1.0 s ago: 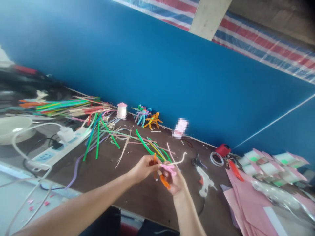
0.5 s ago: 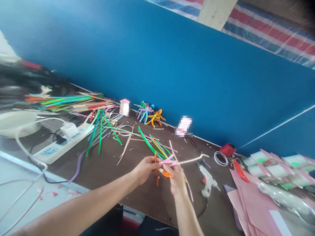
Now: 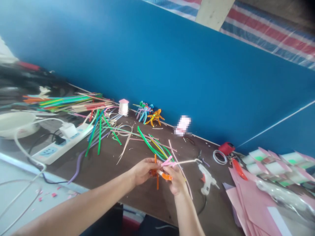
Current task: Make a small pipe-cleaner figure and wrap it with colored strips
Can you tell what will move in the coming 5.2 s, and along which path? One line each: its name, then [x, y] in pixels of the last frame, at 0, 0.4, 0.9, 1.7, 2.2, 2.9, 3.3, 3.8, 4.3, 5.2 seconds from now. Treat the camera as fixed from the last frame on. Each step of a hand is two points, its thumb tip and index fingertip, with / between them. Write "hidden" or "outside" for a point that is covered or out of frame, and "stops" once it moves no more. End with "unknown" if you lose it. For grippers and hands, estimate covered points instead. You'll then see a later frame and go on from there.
orange and pink pipe-cleaner figure with cream strip: [162, 169] [162, 170] [162, 170] [161, 169] [160, 170] [157, 171] [160, 178] [158, 168] stops
left hand: [163, 166]/[162, 167] [163, 167]/[164, 168] [164, 167]/[162, 169] [163, 165]/[163, 167] [159, 166]/[159, 168] [155, 168]/[157, 170] [157, 175]/[156, 178] [160, 164]/[159, 167] [159, 164]/[158, 167] [156, 168]/[158, 170]
right hand: [163, 166]/[164, 169] [163, 167]/[165, 171] [160, 165]/[162, 170] [161, 166]/[161, 167] [159, 168]/[159, 172] [163, 170]/[159, 174] [162, 168]/[163, 171] [162, 167]/[164, 169] [159, 170]/[157, 170] [163, 174]/[157, 176]

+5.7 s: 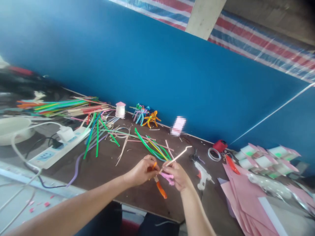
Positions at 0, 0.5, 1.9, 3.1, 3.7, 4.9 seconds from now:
orange and pink pipe-cleaner figure with cream strip: [160, 175] [158, 166] [157, 172] [158, 170] [160, 167] [162, 165]
left hand: [160, 174]/[159, 175] [159, 162]/[158, 164] [158, 173]/[154, 174] [161, 168]/[157, 170] [165, 166]/[161, 168] [164, 162]/[160, 164]
right hand: [162, 166]/[162, 169] [160, 166]/[159, 166] [160, 168]/[160, 170] [168, 171]/[166, 162] [170, 161]/[171, 162] [167, 165]/[163, 162]

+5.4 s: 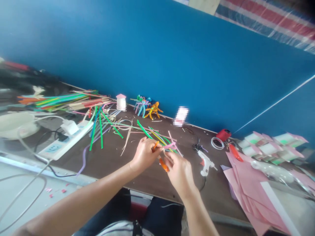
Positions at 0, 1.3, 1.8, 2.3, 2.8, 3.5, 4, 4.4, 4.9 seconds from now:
orange and pink pipe-cleaner figure with cream strip: [162, 153] [162, 154] [161, 156] [161, 154] [160, 156] [161, 157] [161, 157] [161, 168] [160, 160]
left hand: [161, 147]/[160, 151] [162, 151]/[161, 154] [167, 152]/[165, 154] [163, 150]/[160, 152] [165, 155]/[163, 157] [165, 155]/[166, 157] [161, 157]/[163, 160] [160, 166]/[161, 169] [160, 156]/[160, 159]
right hand: [168, 159]/[163, 156] [165, 152]/[162, 156] [167, 151]/[163, 158] [168, 156]/[167, 157] [164, 160]/[162, 159] [168, 164]/[164, 162] [167, 163]/[162, 160] [168, 162]/[166, 164] [164, 166]/[160, 162]

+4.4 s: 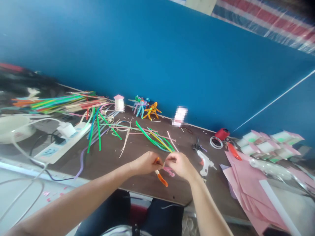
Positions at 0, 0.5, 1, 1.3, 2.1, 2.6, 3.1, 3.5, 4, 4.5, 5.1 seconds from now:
orange and pink pipe-cleaner figure with cream strip: [160, 168] [159, 161] [160, 170] [161, 168] [161, 165] [161, 164] [159, 162] [162, 161] [159, 169] [159, 167] [161, 174]
left hand: [159, 167]/[161, 170] [159, 157]/[159, 160] [158, 166]/[161, 168] [162, 166]/[162, 166] [163, 161]/[160, 159] [159, 165]/[161, 158] [159, 160]/[158, 157] [146, 153]/[151, 154] [162, 165]/[164, 165] [163, 163]/[164, 166] [162, 172]/[163, 173]
right hand: [168, 163]/[165, 165] [164, 167]/[159, 163] [169, 160]/[166, 162] [166, 160]/[165, 163] [163, 160]/[162, 170] [168, 161]/[165, 163] [165, 163]/[163, 168] [170, 163]/[166, 167] [162, 164]/[159, 169] [161, 173]/[158, 169] [169, 166]/[165, 169]

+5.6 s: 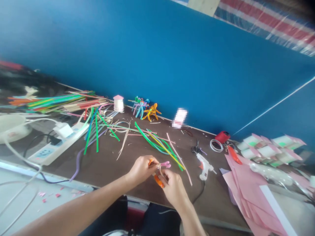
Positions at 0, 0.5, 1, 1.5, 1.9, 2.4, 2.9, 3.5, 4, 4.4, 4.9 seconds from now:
orange and pink pipe-cleaner figure with cream strip: [158, 170] [159, 179] [159, 169] [160, 174] [158, 174] [158, 172] [158, 172] [159, 175] [160, 171] [160, 176] [161, 178]
left hand: [158, 165]/[159, 168] [162, 179]/[161, 180] [159, 163]/[159, 166] [159, 172]/[161, 173] [162, 172]/[162, 175] [158, 165]/[159, 168] [162, 166]/[161, 169] [161, 170]/[161, 171] [160, 165]/[159, 167] [158, 172]/[160, 174] [163, 175]/[162, 178]
right hand: [160, 175]/[157, 178] [166, 170]/[165, 172] [162, 178]/[159, 178] [168, 166]/[165, 168] [166, 167]/[163, 170] [164, 175]/[160, 181] [163, 170]/[162, 178] [169, 168]/[166, 169] [163, 173]/[161, 182] [168, 170]/[165, 177] [166, 167]/[166, 173]

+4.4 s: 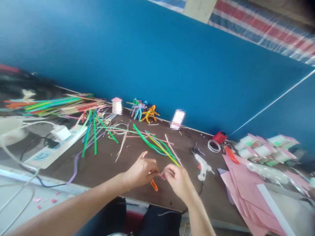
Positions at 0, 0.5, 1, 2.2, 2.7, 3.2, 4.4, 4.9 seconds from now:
left hand: [157, 173]/[158, 175] [161, 176]/[160, 179] [160, 165]/[159, 169] [159, 172]/[161, 174] [161, 165]/[160, 169] [162, 167]/[161, 170] [161, 167]/[162, 171] [160, 172]/[163, 175]
right hand: [166, 171]/[163, 177] [164, 167]/[164, 174] [160, 175]/[155, 178] [168, 167]/[166, 171] [163, 175]/[160, 183] [165, 178]/[157, 176] [166, 170]/[164, 174] [170, 169]/[167, 172]

